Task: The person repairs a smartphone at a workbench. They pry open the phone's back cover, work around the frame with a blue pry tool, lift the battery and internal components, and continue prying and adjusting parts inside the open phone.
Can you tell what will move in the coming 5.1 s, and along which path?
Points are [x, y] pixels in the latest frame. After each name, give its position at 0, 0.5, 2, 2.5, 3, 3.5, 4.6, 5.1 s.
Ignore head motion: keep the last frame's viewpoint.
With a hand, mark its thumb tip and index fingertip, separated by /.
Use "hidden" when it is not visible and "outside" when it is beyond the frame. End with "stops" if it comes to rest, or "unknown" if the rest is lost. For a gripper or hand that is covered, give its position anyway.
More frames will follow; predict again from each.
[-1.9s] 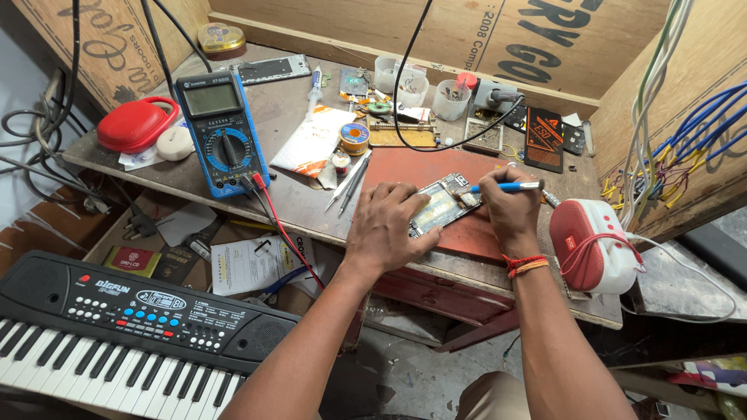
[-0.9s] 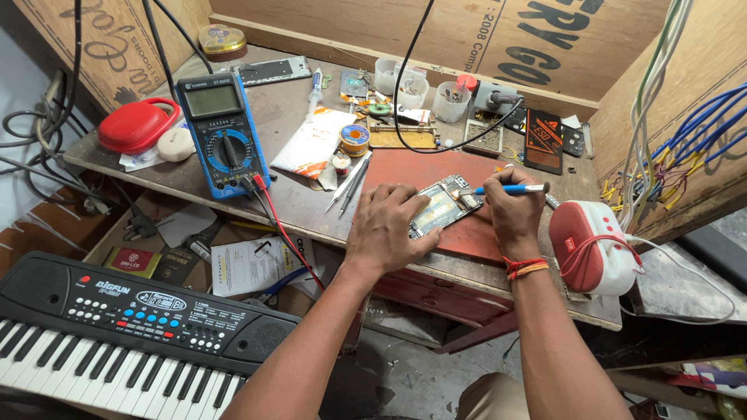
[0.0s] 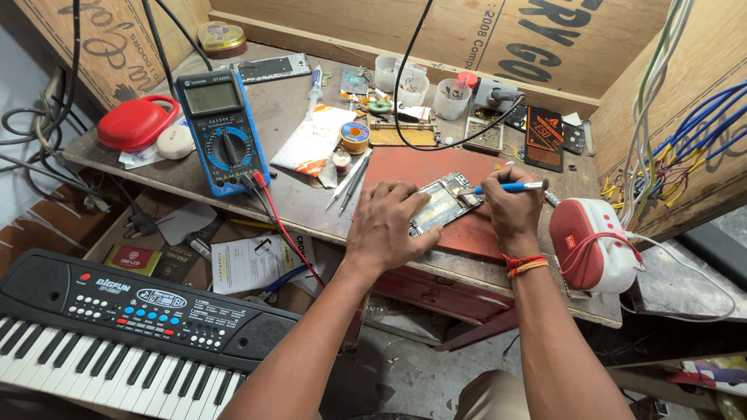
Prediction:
right hand: [485, 179]/[486, 185] [484, 180]/[484, 186] [485, 178]/[486, 184] [486, 176]/[485, 185] [485, 177]/[486, 185] [486, 177]/[486, 184] [490, 172]/[491, 175] [512, 159]/[496, 166]

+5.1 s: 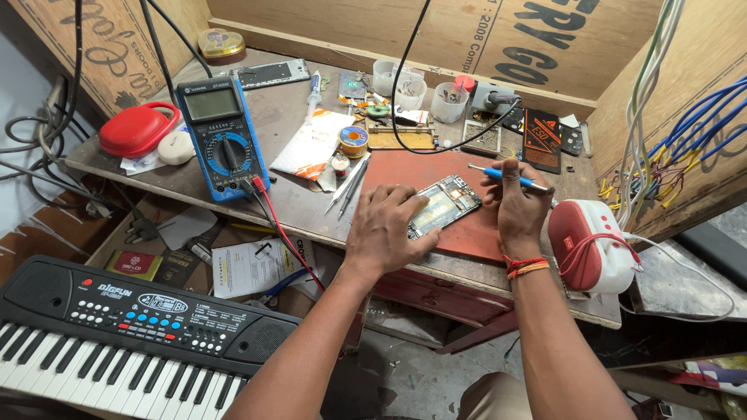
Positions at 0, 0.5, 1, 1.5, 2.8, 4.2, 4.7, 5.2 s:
blue pry tool: [509, 177] [497, 177] [487, 178] [483, 181] [510, 169] [502, 182] stops
left hand: [435, 233]/[423, 202] [435, 233]/[423, 202] [433, 234]/[422, 203] [432, 235]/[421, 204] [433, 235]/[421, 204] [441, 241]/[422, 183] [455, 191]/[420, 186] [450, 194]/[421, 185]
right hand: [509, 161]/[493, 168] [465, 182]/[477, 161] [458, 186]/[471, 162] [455, 187]/[470, 163] [492, 161]/[489, 156] [479, 186]/[479, 184] [486, 178]/[485, 179] [478, 184]/[480, 185]

